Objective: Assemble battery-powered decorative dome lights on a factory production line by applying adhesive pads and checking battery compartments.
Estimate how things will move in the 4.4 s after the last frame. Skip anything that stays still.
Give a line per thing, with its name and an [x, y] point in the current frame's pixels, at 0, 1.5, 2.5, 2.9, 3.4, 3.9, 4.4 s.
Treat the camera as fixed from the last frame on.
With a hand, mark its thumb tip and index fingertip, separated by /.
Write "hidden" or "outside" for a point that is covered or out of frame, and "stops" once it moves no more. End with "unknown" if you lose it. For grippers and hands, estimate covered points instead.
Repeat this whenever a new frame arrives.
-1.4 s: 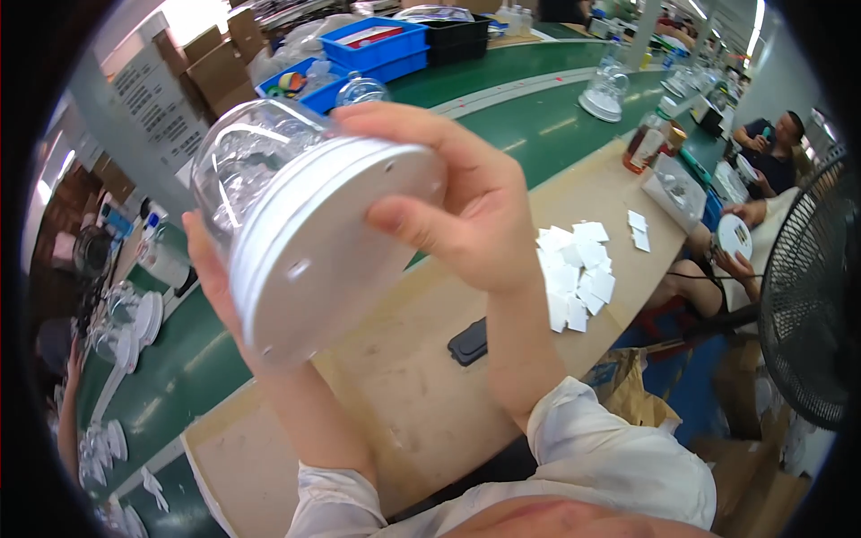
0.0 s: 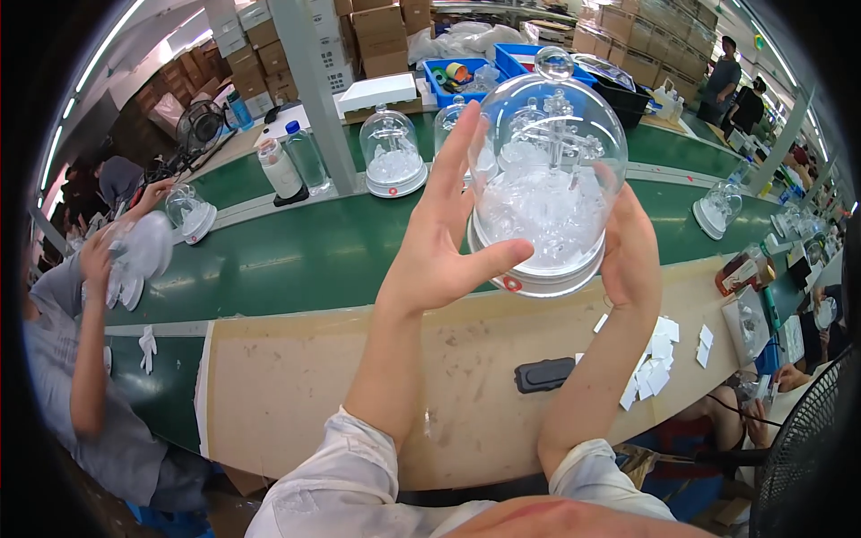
clear dome light with white base: [545, 182] [541, 177] [485, 237] [474, 236] [437, 226] stops
left hand: [530, 254]/[456, 106] [520, 247]/[461, 111] [478, 263]/[459, 168] [474, 262]/[445, 175] [455, 184]/[460, 146] [462, 210]/[491, 207] [551, 285]/[564, 272]
right hand: [618, 181]/[590, 167] [610, 225]/[616, 144] [503, 215]/[521, 183] [483, 222]/[504, 186] [509, 237]/[505, 227] [522, 286]/[521, 281] [612, 399]/[626, 383]

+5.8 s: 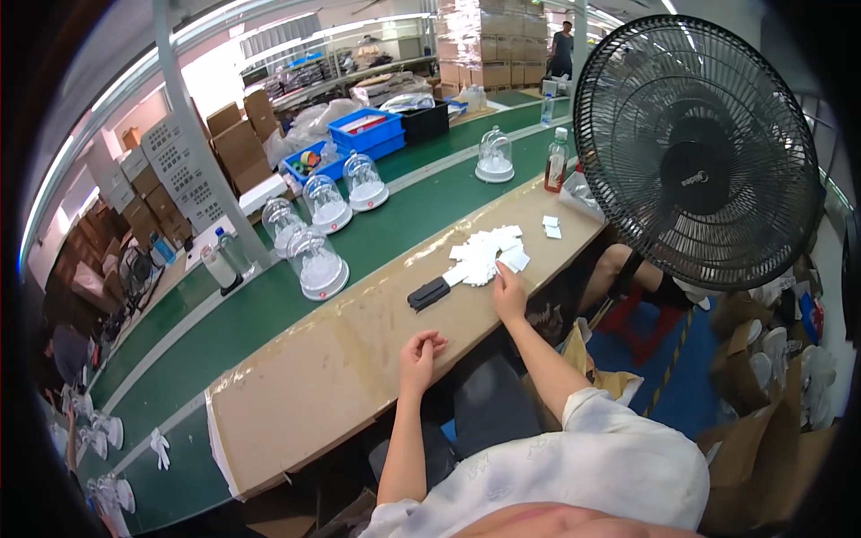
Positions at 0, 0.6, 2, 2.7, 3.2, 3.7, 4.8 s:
white square adhesive pad: [509, 268] [498, 281] [463, 326] [351, 298] [328, 311] [329, 307] [343, 298]
left hand: [430, 340]/[437, 335] [431, 355]/[438, 351] [450, 337]/[442, 316] [353, 302]/[351, 295] [324, 310]/[328, 306] [318, 312]/[327, 310] [348, 310]/[349, 309]
right hand: [497, 275]/[496, 263] [495, 283]/[495, 275] [475, 332]/[454, 314] [363, 300]/[362, 298] [340, 311]/[339, 307] [339, 307]/[341, 304] [348, 294]/[350, 290]

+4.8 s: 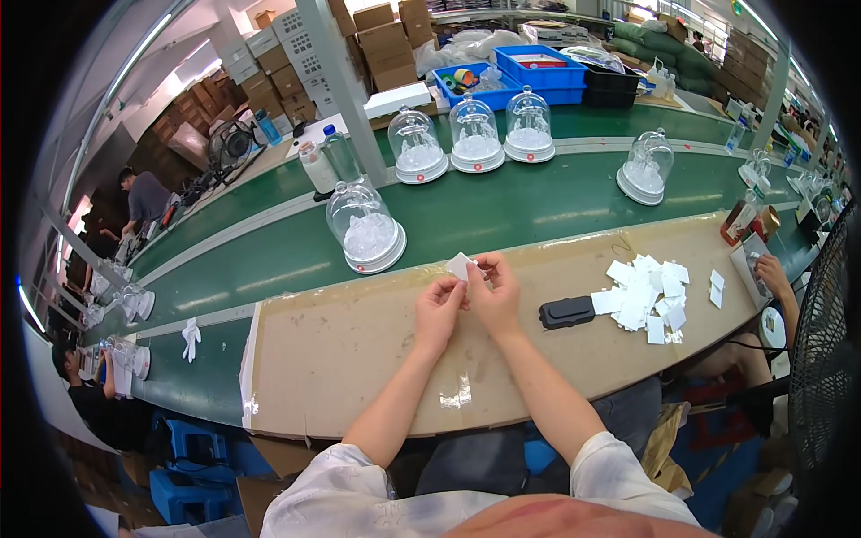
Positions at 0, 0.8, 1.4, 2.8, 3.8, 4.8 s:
left hand: [460, 283]/[462, 280] [457, 282]/[461, 284] [450, 278]/[456, 284] [447, 278]/[444, 277] [442, 280]/[437, 280] [463, 284]/[455, 275]

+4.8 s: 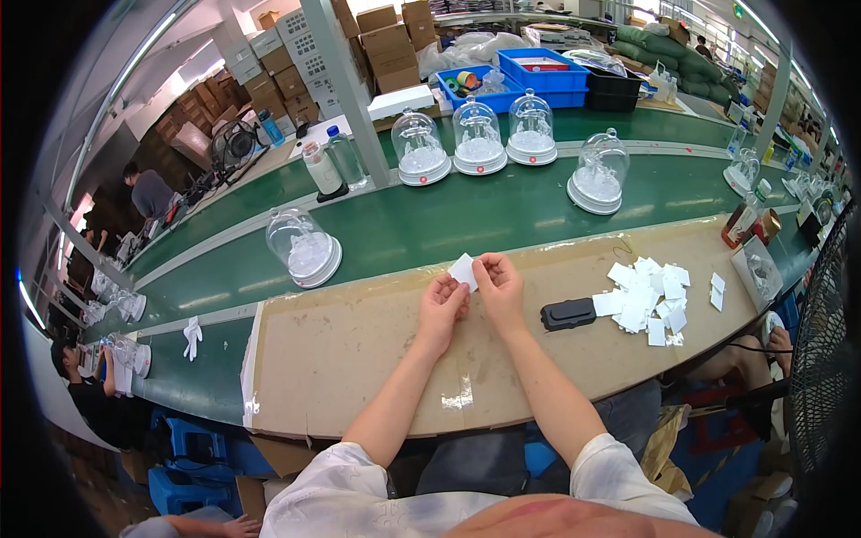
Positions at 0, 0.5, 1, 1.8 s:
left hand: [464, 285]/[457, 276] [460, 284]/[454, 275] [436, 278]/[442, 272] [454, 287]/[444, 269]

